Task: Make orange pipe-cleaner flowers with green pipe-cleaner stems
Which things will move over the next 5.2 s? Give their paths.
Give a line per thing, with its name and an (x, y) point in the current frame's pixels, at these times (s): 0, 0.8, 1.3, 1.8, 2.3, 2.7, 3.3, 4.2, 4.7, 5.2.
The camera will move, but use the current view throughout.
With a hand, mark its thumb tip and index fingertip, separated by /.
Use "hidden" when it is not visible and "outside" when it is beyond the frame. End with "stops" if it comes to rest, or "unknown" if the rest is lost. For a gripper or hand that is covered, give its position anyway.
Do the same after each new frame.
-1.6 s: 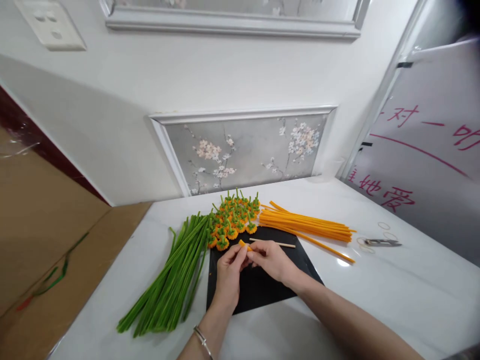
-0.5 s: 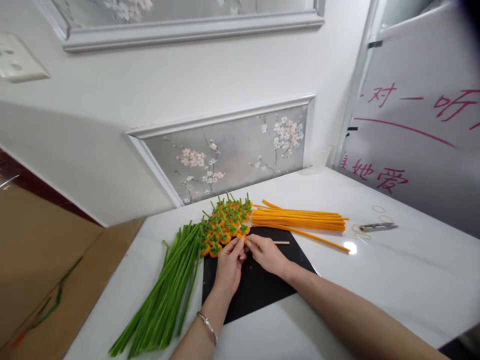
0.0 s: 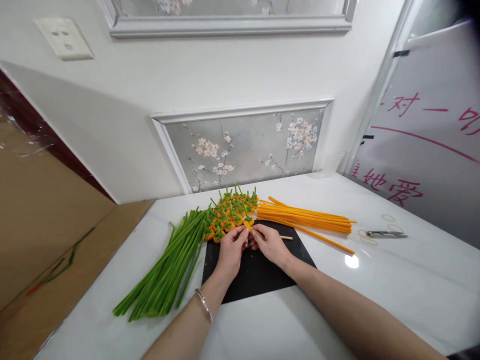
long orange pipe cleaner: (248, 227) (250, 229) (248, 234) (245, 230) (244, 232) (245, 235) (244, 235) (247, 238) stops
left hand: (251, 230)/(251, 230) (253, 230)/(250, 230) (252, 235)/(250, 233) (247, 231)/(247, 231) (246, 232)/(246, 238) (246, 233)/(248, 239) (248, 236)/(249, 238) (254, 243)/(257, 244) (251, 242)/(256, 241) (250, 238)/(247, 248)
right hand: (251, 231)/(250, 238) (255, 230)/(253, 233) (253, 234)/(250, 239) (249, 231)/(247, 239) (247, 235)/(244, 230) (249, 235)/(246, 235) (254, 234)/(242, 237) (250, 235)/(252, 248) (252, 238)/(256, 243) (252, 239)/(250, 240)

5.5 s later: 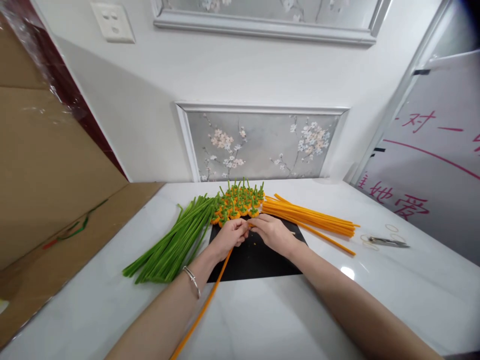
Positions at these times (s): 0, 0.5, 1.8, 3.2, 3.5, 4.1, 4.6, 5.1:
left hand: (254, 223)/(248, 232) (255, 231)/(252, 235) (251, 232)/(259, 235) (254, 224)/(254, 236) (257, 231)/(255, 234) stops
right hand: (254, 227)/(246, 224) (256, 224)/(252, 227) (262, 227)/(259, 233) (257, 224)/(254, 228) (258, 223)/(252, 227) (258, 224)/(252, 227) (257, 226)/(257, 233) (260, 223)/(256, 226)

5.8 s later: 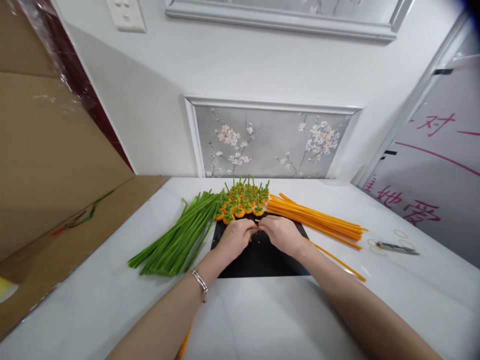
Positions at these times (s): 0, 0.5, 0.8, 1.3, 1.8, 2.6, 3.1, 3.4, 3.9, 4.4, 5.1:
long orange pipe cleaner: (257, 226) (257, 225) (258, 224) (265, 218) (296, 221) (315, 210) (321, 210) (309, 205) (306, 205) (305, 204) (303, 210)
wooden stick: (266, 222) (266, 222) (266, 222) (266, 222) (266, 222) (266, 222) (288, 216) (290, 224) (286, 239) (284, 229) (263, 219)
left hand: (254, 229)/(259, 234) (252, 227)/(259, 232) (254, 226)/(259, 230) (250, 224)/(253, 230) (264, 235)/(266, 223) (261, 224)/(268, 221) (261, 217)/(265, 225) (258, 228)/(260, 238) (263, 239)/(260, 249) (263, 236)/(261, 240) (252, 224)/(257, 224)
right hand: (262, 225)/(261, 231) (263, 225)/(262, 232) (261, 221)/(260, 227) (275, 215)/(275, 223) (253, 240)/(252, 236) (279, 203)/(269, 200) (280, 199)/(272, 198) (269, 221)/(265, 225) (268, 228)/(265, 235) (265, 229)/(260, 231) (260, 232)/(264, 236)

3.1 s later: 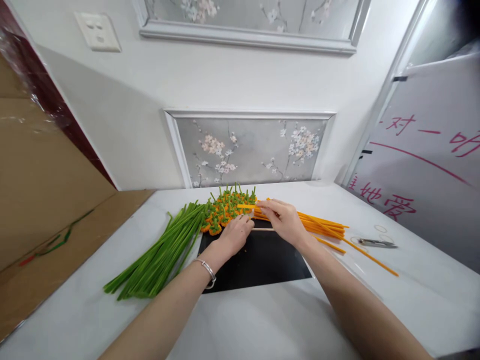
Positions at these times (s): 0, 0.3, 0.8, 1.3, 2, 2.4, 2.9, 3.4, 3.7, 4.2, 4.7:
long orange pipe cleaner: (301, 217) (291, 212) (288, 212) (287, 212) (285, 217) (286, 210) (251, 243) (245, 239) (243, 238) (253, 244) (244, 233)
wooden stick: (263, 229) (256, 239) (263, 254) (261, 244) (246, 233) (254, 242) (268, 244) (250, 223) (246, 231) (264, 250) (258, 227)
left hand: (248, 228)/(253, 235) (243, 240)/(245, 249) (246, 252)/(246, 262) (247, 248)/(246, 252) (237, 236)/(242, 235) (243, 243)/(246, 250) (248, 244)/(251, 249) (234, 234)/(238, 236) (235, 236)/(240, 236) (245, 249)/(252, 252) (240, 238)/(245, 236)
right hand: (263, 209)/(255, 208) (254, 232)/(250, 236) (253, 239)/(251, 246) (250, 240)/(247, 242) (245, 244)/(250, 247) (247, 232)/(248, 234) (251, 241)/(253, 249) (250, 253)/(261, 260) (249, 243)/(253, 249) (252, 232)/(252, 234) (253, 239)/(260, 249)

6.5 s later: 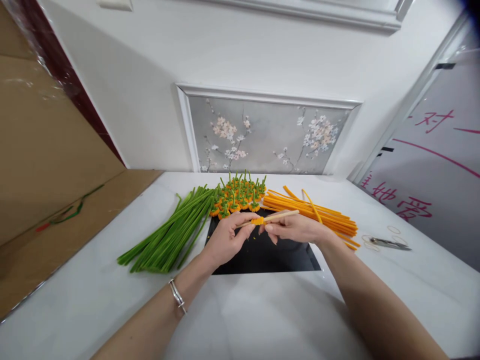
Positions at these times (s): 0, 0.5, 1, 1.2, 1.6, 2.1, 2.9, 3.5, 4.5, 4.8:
long orange pipe cleaner: (259, 221) (255, 223) (254, 222) (255, 224) (253, 221) (252, 225) (263, 235) (253, 226) (264, 233) (263, 236)
wooden stick: (273, 217) (269, 213) (268, 212) (268, 213) (260, 210) (255, 214) (277, 234) (257, 213) (273, 239) (276, 238)
left hand: (252, 226)/(260, 220) (250, 230)/(255, 237) (254, 234)/(259, 228) (256, 225)/(260, 227) (253, 225)/(254, 219) (245, 224)/(250, 224) (259, 238)/(266, 229) (245, 222)/(252, 221) (257, 238)/(264, 231) (259, 239)/(269, 229)
right hand: (265, 227)/(268, 241) (257, 215)/(267, 235) (256, 213)/(266, 234) (254, 216)/(267, 237) (259, 227)/(262, 238) (258, 232)/(264, 234) (265, 222)/(270, 228) (264, 233)/(269, 245) (266, 221)/(268, 223) (265, 228)/(268, 233)

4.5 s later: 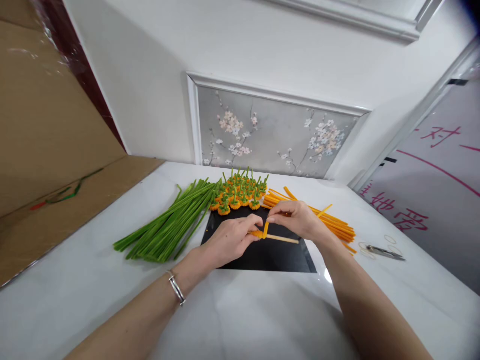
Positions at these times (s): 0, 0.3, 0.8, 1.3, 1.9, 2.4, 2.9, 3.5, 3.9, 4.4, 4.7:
long orange pipe cleaner: (265, 231) (263, 233) (254, 223) (256, 220) (267, 231) (258, 220) (263, 236) (251, 220) (257, 224) (263, 232) (258, 223)
wooden stick: (274, 237) (277, 236) (255, 209) (256, 217) (276, 236) (266, 216) (261, 216) (250, 207) (264, 224) (274, 235) (265, 218)
left hand: (257, 235)/(264, 229) (259, 236)/(270, 227) (243, 215)/(250, 211) (246, 220)/(254, 218) (259, 237)/(267, 235) (252, 224)/(264, 217) (252, 224)/(256, 225) (244, 215)/(249, 210) (251, 227)/(257, 226) (261, 234)/(269, 223) (252, 223)/(260, 216)
right hand: (268, 218)/(269, 221) (266, 226)/(268, 231) (265, 238)/(265, 245) (266, 219)/(264, 224) (267, 214)/(270, 220) (262, 230)/(262, 234) (260, 216)/(260, 221) (258, 228)/(264, 239) (263, 215)/(260, 218) (266, 221)/(271, 229) (262, 232)/(266, 243)

